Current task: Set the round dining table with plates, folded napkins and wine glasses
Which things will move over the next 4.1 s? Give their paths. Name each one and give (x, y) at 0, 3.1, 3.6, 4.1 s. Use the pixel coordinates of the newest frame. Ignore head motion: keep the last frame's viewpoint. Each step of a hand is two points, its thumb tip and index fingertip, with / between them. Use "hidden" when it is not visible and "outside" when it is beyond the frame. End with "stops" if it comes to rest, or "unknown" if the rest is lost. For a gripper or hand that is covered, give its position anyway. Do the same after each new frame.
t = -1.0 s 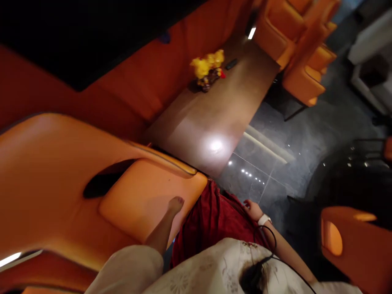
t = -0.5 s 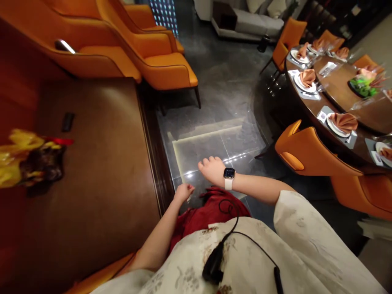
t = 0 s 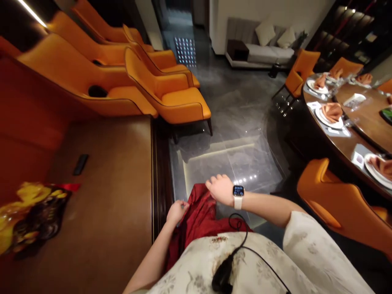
orange dining chair: (171, 98) (240, 112) (274, 119) (279, 123)
left hand: (189, 207)/(188, 207) (233, 86)/(234, 89) (267, 93)/(266, 94) (278, 96)/(277, 97)
right hand: (210, 189)/(210, 188) (261, 116)/(251, 119) (296, 128)/(288, 129) (305, 129)/(298, 130)

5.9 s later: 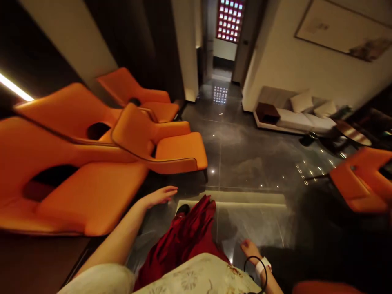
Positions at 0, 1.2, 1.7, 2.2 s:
orange dining chair: (164, 147) hidden (260, 162) (300, 163)

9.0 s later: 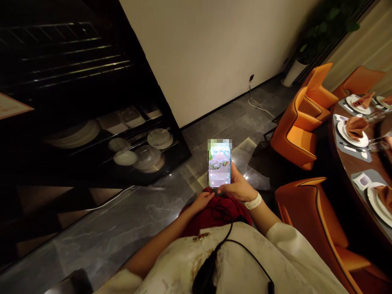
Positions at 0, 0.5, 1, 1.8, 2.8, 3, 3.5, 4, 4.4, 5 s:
smartphone: (219, 166) (224, 168) (225, 170) (226, 174) (226, 177) (226, 178) (227, 176) (227, 172) stops
right hand: (217, 190)/(219, 162) (224, 187)/(224, 163) (229, 179)/(226, 165) (228, 180)/(226, 166) (228, 186)/(226, 169) (228, 187)/(227, 168) (232, 177)/(227, 167) (235, 173)/(228, 163) (233, 173)/(226, 162) (228, 188)/(228, 165)

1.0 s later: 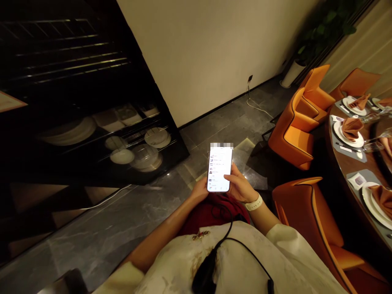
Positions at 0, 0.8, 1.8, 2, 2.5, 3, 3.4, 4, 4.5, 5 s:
left hand: (214, 181)/(216, 180) (203, 173)/(204, 157) (207, 179)/(210, 164) (207, 177)/(211, 163) (207, 178)/(212, 162) (211, 181)/(216, 167) (212, 179)/(216, 162) (212, 183)/(207, 159) (208, 185)/(205, 161) (212, 190)/(207, 162)
right hand: (223, 176)/(221, 163) (222, 177)/(220, 163) (222, 183)/(221, 166) (222, 184)/(221, 166) (226, 174)/(222, 165) (228, 169)/(222, 160) (227, 169)/(221, 159) (221, 184)/(221, 162) (225, 189)/(221, 164) (223, 192)/(223, 163)

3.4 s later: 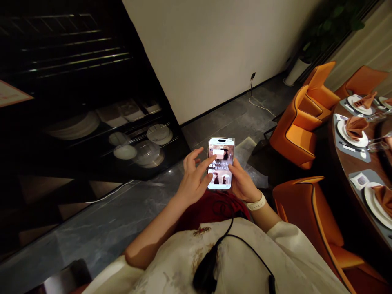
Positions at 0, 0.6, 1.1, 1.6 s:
left hand: (212, 173)/(216, 157) (212, 178)/(207, 153) (207, 179)/(205, 155) (212, 184)/(207, 156)
right hand: (226, 164)/(221, 154) (220, 177)/(221, 156) (225, 183)/(221, 158) (223, 186)/(223, 157)

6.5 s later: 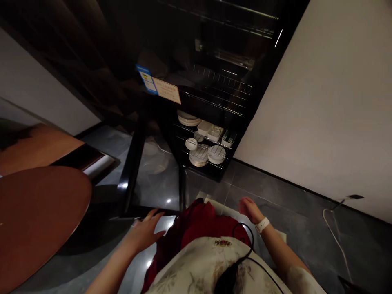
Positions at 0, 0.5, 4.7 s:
black glass cabinet door: (153, 176) (115, 149) hidden
left hand: (163, 229)/(165, 214) (203, 164)/(207, 159) unknown
right hand: (237, 196)/(238, 197) (219, 153)/(220, 149) (218, 148)/(216, 149)

